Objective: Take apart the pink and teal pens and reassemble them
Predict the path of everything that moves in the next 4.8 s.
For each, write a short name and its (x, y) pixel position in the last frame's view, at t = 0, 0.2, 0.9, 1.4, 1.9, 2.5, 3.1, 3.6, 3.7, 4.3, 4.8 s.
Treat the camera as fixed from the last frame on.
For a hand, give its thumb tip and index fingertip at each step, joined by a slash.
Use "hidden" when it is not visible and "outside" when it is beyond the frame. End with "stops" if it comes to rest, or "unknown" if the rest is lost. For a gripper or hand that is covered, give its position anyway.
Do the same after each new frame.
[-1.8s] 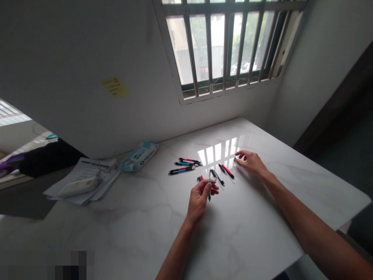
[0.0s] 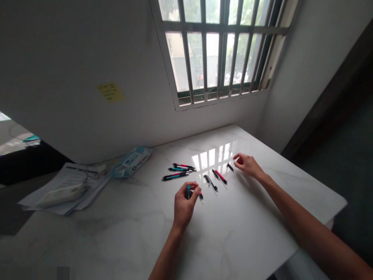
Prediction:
teal pen barrel: (188, 191) (190, 191) (220, 169) (221, 162) (205, 160) (207, 161) (208, 162) (209, 164) (209, 164) (214, 169) (229, 164)
thin pen ink refill: (233, 160) (234, 164) (234, 164) hidden hidden hidden hidden hidden hidden (239, 172) (239, 172)
left hand: (200, 186)/(198, 187) (203, 187)/(201, 188) (227, 171)/(227, 168) (225, 163)/(223, 161) (208, 162)/(209, 159) (209, 166)/(214, 159) (211, 165)/(215, 161) (213, 167)/(216, 163) (213, 167)/(216, 162) (216, 159)/(213, 156) (231, 169)/(227, 168)
right hand: (234, 163)/(233, 162) (236, 165)/(234, 164) (235, 164)/(232, 164) (235, 163)/(231, 163) (235, 163)/(232, 164) (226, 165)/(226, 157) (227, 163)/(226, 158) (229, 164)/(226, 158) (228, 163)/(226, 158) (217, 177)/(220, 175) (231, 156)/(229, 156)

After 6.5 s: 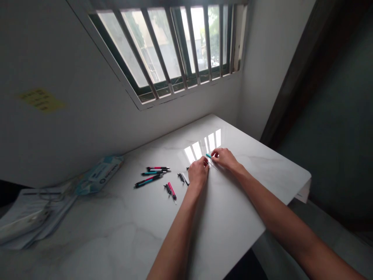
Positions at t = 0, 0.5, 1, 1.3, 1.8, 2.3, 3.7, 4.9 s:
teal pen barrel: (144, 183) (144, 183) (150, 181) (150, 179) (132, 210) (134, 227) (140, 228) (166, 236)
small silver pen tip: hidden hidden hidden hidden hidden hidden (170, 195) (209, 191)
left hand: (207, 166)/(208, 162) (207, 165)/(207, 161) (155, 181)/(158, 176) (155, 179)/(157, 176) (140, 204)/(143, 197) (149, 217)/(153, 206) (149, 217)/(160, 207) (183, 223)/(181, 228)
right hand: (213, 157)/(212, 157) (211, 159)/(210, 160) (211, 156)/(209, 156) (214, 151)/(212, 151) (204, 150)/(208, 159) (140, 208)/(163, 214) (171, 194)/(173, 186) (166, 219)/(181, 226)

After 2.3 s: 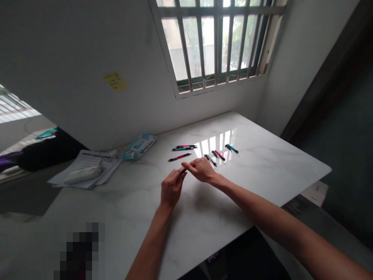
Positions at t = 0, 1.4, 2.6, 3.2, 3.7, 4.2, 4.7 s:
teal pen barrel: (178, 175) (182, 177) (204, 183) (202, 185) (199, 184) (201, 182) (202, 181)
black pen grip section: hidden (187, 170) hidden (205, 173) (202, 171) (202, 171) (209, 151)
small silver pen tip: hidden (206, 156) (235, 162) (235, 162) (235, 162) (235, 162) hidden
left hand: (185, 174)/(187, 168) (187, 172)/(192, 171) (211, 183)/(209, 187) (216, 187)/(215, 183) (210, 179)/(208, 186) (207, 177)/(209, 183) (209, 178)/(207, 187)
right hand: (181, 164)/(195, 174) (206, 157)/(206, 153) (203, 173)/(213, 182) (203, 180)/(199, 171) (201, 178)/(198, 164) (202, 177)/(199, 162) (207, 156)/(209, 147)

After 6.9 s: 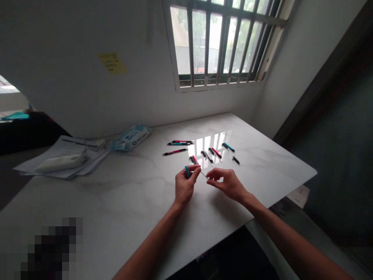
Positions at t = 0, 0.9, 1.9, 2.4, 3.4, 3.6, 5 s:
teal pen barrel: (188, 172) (198, 175) (228, 163) (234, 161) (222, 165) (230, 161) (245, 158)
thin pen ink refill: (204, 175) (242, 162) (241, 161) hidden hidden hidden (242, 164)
left hand: (201, 168)/(200, 168) (212, 176)/(209, 178) (230, 165)/(229, 165) (236, 163)/(236, 161) (219, 162)/(216, 161) (227, 168)/(223, 166) (237, 166)/(240, 165)
right hand: (207, 181)/(207, 179) (244, 161)/(241, 162) (244, 161)/(240, 161) (244, 161)/(239, 161) (227, 169)/(227, 168) (234, 158)/(234, 155) (250, 162)/(247, 162)

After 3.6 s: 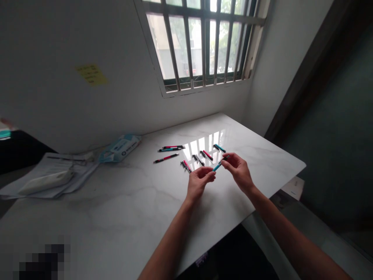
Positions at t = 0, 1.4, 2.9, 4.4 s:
teal pen barrel: (219, 165) (235, 159) (234, 161) (236, 165)
pink pen barrel: (166, 159) (166, 159) (166, 155) (172, 177)
black pen grip section: hidden hidden (173, 154) (177, 172)
left hand: (216, 172)/(213, 170) (228, 167)/(231, 166) (170, 155)/(168, 155) (181, 172)/(182, 172)
right hand: (222, 161)/(222, 157) (241, 162)/(238, 162) (240, 162)/(238, 162) (175, 165)/(185, 170)

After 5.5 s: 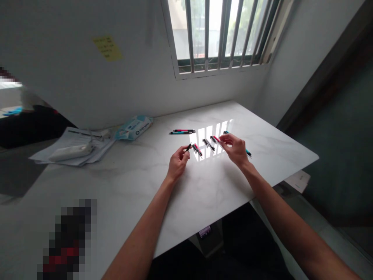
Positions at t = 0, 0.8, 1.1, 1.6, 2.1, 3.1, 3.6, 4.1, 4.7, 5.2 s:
pink pen barrel: (184, 152) (187, 154) (183, 155) (182, 155) (181, 154) (184, 155) (179, 153) (180, 151) (193, 155) (181, 152)
black pen grip section: (188, 148) (191, 146) (183, 145) (181, 145) (179, 144) (178, 126) (225, 142) (226, 152) stops
thin pen ink refill: hidden hidden hidden hidden hidden (183, 143) (179, 141) (179, 141) (195, 145) (197, 154)
small silver pen tip: (220, 139) (223, 155) (223, 155) (223, 155) (223, 155) (223, 155) (223, 155) hidden hidden hidden
left hand: (190, 152)/(191, 148) (194, 158)/(191, 159) (190, 159)/(186, 160) (193, 155)/(193, 151) (193, 157)/(190, 156) (194, 158)/(184, 160) (189, 152)/(183, 157) (189, 152)/(182, 158) (202, 158)/(199, 159) (195, 152)/(194, 150)
right hand: (221, 142)/(219, 139) (177, 147)/(192, 154) (178, 149)/(183, 151) (180, 151)/(178, 135) (181, 148)/(177, 136) (178, 131)/(178, 120) (225, 145)/(224, 139) (227, 154)/(226, 150) (192, 152)/(191, 151) (200, 158)/(199, 156)

